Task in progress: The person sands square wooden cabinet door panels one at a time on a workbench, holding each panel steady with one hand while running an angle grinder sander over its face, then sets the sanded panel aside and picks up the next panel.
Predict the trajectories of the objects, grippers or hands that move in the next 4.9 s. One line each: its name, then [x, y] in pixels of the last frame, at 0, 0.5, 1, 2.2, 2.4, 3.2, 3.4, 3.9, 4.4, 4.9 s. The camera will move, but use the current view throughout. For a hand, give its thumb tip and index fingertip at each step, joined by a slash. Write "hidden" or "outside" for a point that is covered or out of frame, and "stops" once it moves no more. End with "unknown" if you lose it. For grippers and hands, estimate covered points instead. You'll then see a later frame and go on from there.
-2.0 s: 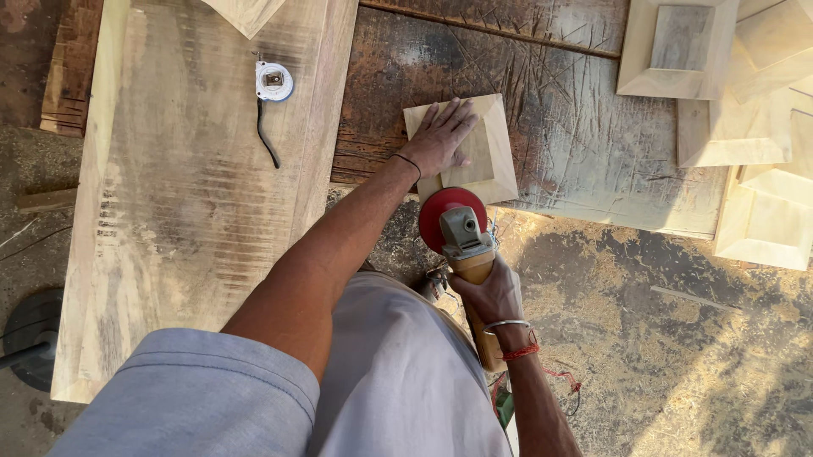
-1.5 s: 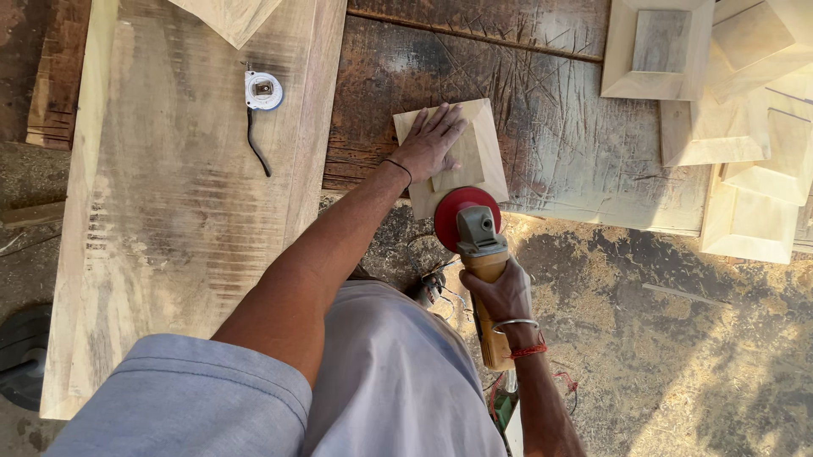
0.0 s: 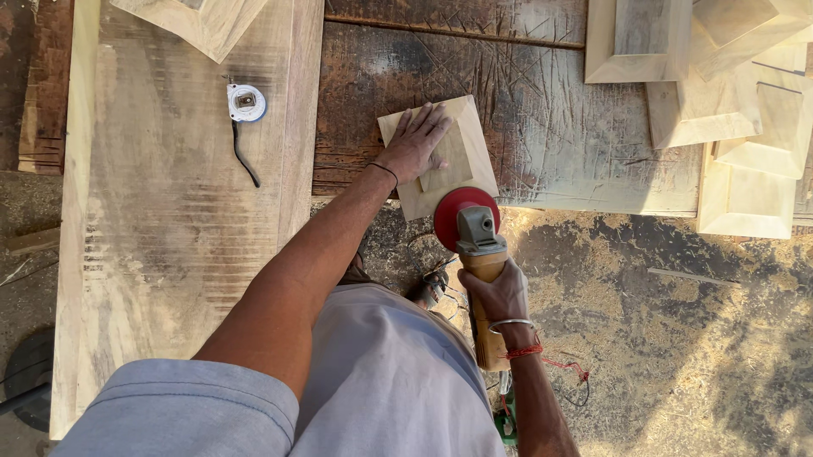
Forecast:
yellow angle grinder with red sanding disc: [483, 259] [471, 265] [521, 256] [547, 294] [551, 287] [522, 226] [510, 218] [516, 193] [503, 182] [504, 180]
pale square raised wooden panel: [438, 156] [440, 156] [440, 155] [425, 149] [434, 141] [462, 162] stops
left hand: [447, 167]/[449, 119] [449, 165]/[451, 117] [450, 166]/[451, 117] [448, 182]/[398, 136] [456, 175]/[412, 119] [423, 188]/[418, 120] [428, 192]/[425, 125] [428, 190]/[427, 123] stops
right hand: [464, 274]/[480, 263] [454, 286]/[470, 267] [494, 270]/[507, 260] [522, 302]/[536, 295] [527, 299]/[539, 291] [499, 243]/[514, 236] [488, 234]/[503, 228] [492, 209]/[503, 207] [481, 200]/[493, 195] [482, 197]/[494, 196]

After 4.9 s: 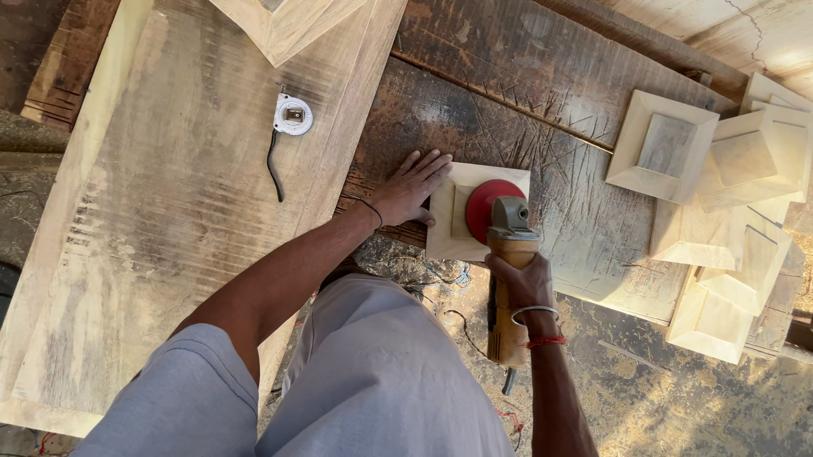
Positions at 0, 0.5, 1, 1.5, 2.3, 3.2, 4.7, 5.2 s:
yellow angle grinder with red sanding disc: [512, 248] [506, 240] [514, 261] [499, 272] [520, 264] [509, 264] [590, 351] [522, 287]
pale square raised wooden panel: [478, 213] [480, 212] [479, 210] [482, 207] [483, 204] [484, 203] [486, 185] [474, 192]
left hand: [433, 227]/[450, 163] [435, 226]/[450, 163] [433, 225]/[447, 162] [437, 224]/[447, 160] [442, 224]/[449, 159] [443, 222]/[449, 157] [457, 156]/[447, 152] [438, 165]/[422, 154]
right hand: [488, 259]/[497, 258] [481, 254]/[489, 252] [490, 271]/[500, 269] [479, 286]/[493, 281] [495, 274]/[503, 273] [488, 277]/[499, 276] [564, 351]/[572, 348] [497, 298]/[507, 294]

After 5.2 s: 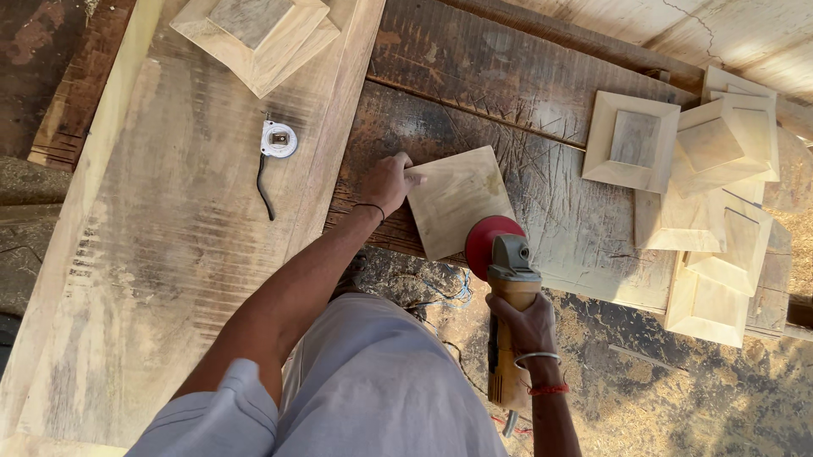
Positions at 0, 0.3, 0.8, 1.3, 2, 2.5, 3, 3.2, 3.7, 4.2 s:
yellow angle grinder with red sanding disc: [514, 288] [491, 274] [517, 240] [534, 253] [484, 260] [470, 252] [481, 262] [468, 272] [469, 282] [533, 277]
right hand: [491, 301]/[502, 297] [472, 290]/[484, 287] [496, 249]/[503, 248] [511, 261]/[518, 261] [466, 276]/[479, 271] [456, 269]/[468, 266] [462, 278]/[472, 275] [450, 288]/[464, 282] [452, 300]/[466, 290] [508, 287]/[516, 286]

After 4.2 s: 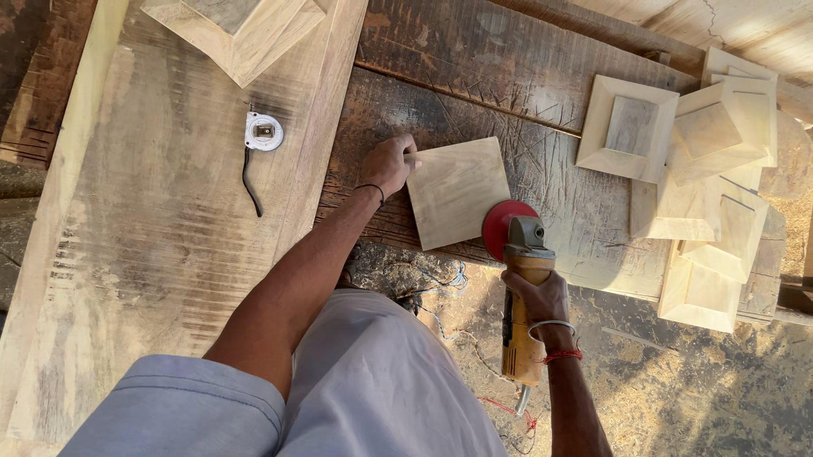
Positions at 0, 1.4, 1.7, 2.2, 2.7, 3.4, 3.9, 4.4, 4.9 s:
yellow angle grinder with red sanding disc: [528, 267] [533, 289] [557, 324] [536, 326] [530, 306] [475, 267] [464, 262] [460, 250] [482, 266]
left hand: [421, 163]/[411, 159] [421, 163]/[406, 160] [432, 220]/[411, 228] [432, 173]/[424, 157] [436, 160]/[424, 124] [444, 175]/[455, 147] [445, 164]/[454, 148] stops
right hand: [504, 277]/[511, 275] [509, 297]/[516, 294] [531, 327]/[539, 324] [510, 334]/[521, 328] [503, 316]/[512, 313] [456, 281]/[472, 278] [445, 275]/[459, 271] [443, 265]/[456, 262] [462, 280]/[476, 278]

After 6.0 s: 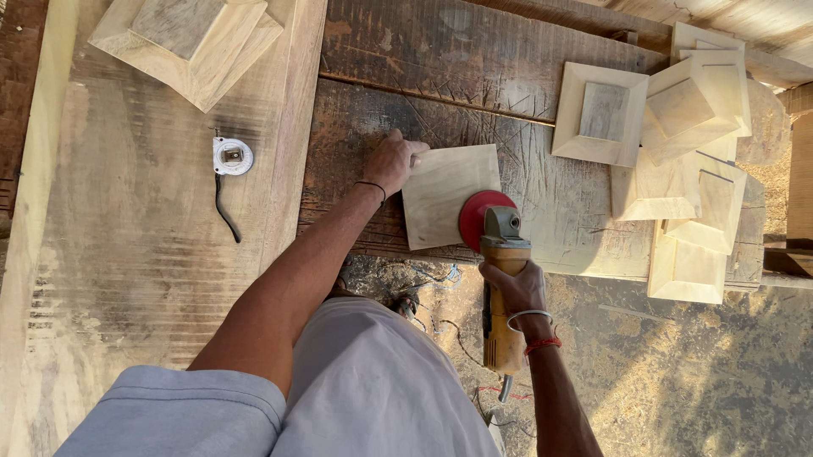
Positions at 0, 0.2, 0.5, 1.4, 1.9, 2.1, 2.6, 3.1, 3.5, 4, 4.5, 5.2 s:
yellow angle grinder with red sanding disc: [506, 256] [491, 268] [512, 263] [510, 211] [515, 253] [498, 257] [497, 220] [472, 273] [530, 273] [565, 345] [615, 336] [596, 336]
pale square raised wooden panel: [452, 197] [454, 195] [454, 194] [456, 196] [458, 192] [457, 190] [456, 192] [456, 193] [465, 183] [464, 187] [538, 118] [618, 68]
left hand: [415, 160]/[425, 148] [415, 158]/[425, 146] [417, 159]/[426, 146] [417, 161]/[425, 147] [417, 159]/[426, 146] [417, 157]/[425, 145] [415, 156]/[426, 147] [414, 158]/[424, 149] [417, 157]/[422, 145] [422, 181]/[412, 172] [520, 121]/[516, 120] [373, 167]/[377, 161]
right hand: [484, 269]/[493, 267] [471, 283]/[482, 279] [488, 275]/[498, 273] [490, 222]/[495, 222] [495, 264]/[502, 262] [476, 272]/[485, 269] [477, 236]/[483, 234] [456, 289]/[469, 282] [506, 282]/[516, 281] [540, 346]/[544, 352] [591, 336]/[596, 331] [574, 340]/[590, 326]

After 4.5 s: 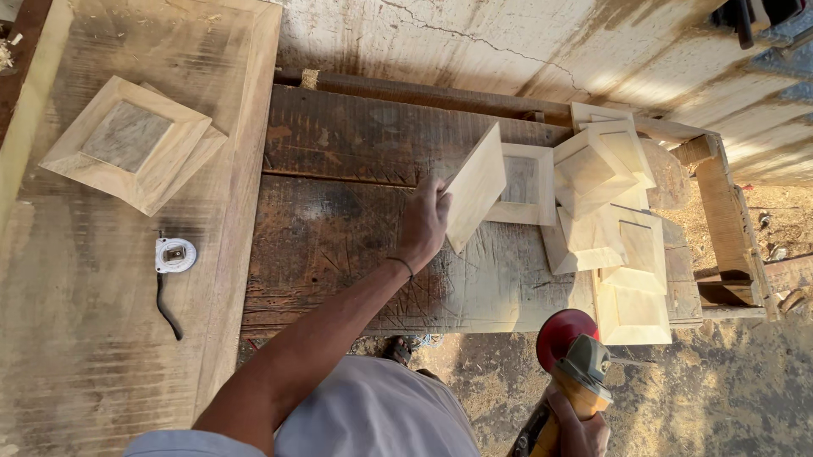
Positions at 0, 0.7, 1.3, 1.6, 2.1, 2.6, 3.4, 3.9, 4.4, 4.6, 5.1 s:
yellow angle grinder with red sanding disc: [578, 390] [564, 392] [567, 351] [553, 369] [532, 402] [514, 404] [430, 391] [451, 376] [416, 387] [462, 372] [426, 383]
pale square raised wooden panel: [473, 189] [528, 147] stops
square raised wooden panel with grey center: [126, 137] [126, 137] [132, 136] [157, 135] [236, 157] [376, 258] [399, 288] stops
left hand: [451, 195]/[448, 195] [323, 248]/[328, 242] [167, 164]/[111, 138] [176, 169]/[104, 127] [218, 165]/[201, 155] [363, 230]/[358, 211] [397, 291]/[404, 259] stops
right hand: [554, 393]/[562, 387] [543, 399]/[558, 382] [513, 355]/[526, 340] [509, 367]/[523, 353] [503, 412]/[522, 404] [487, 420]/[500, 406] [410, 411]/[429, 394] [430, 394]/[445, 383] [400, 411]/[416, 390] [439, 389]/[454, 379] [409, 405]/[426, 388]

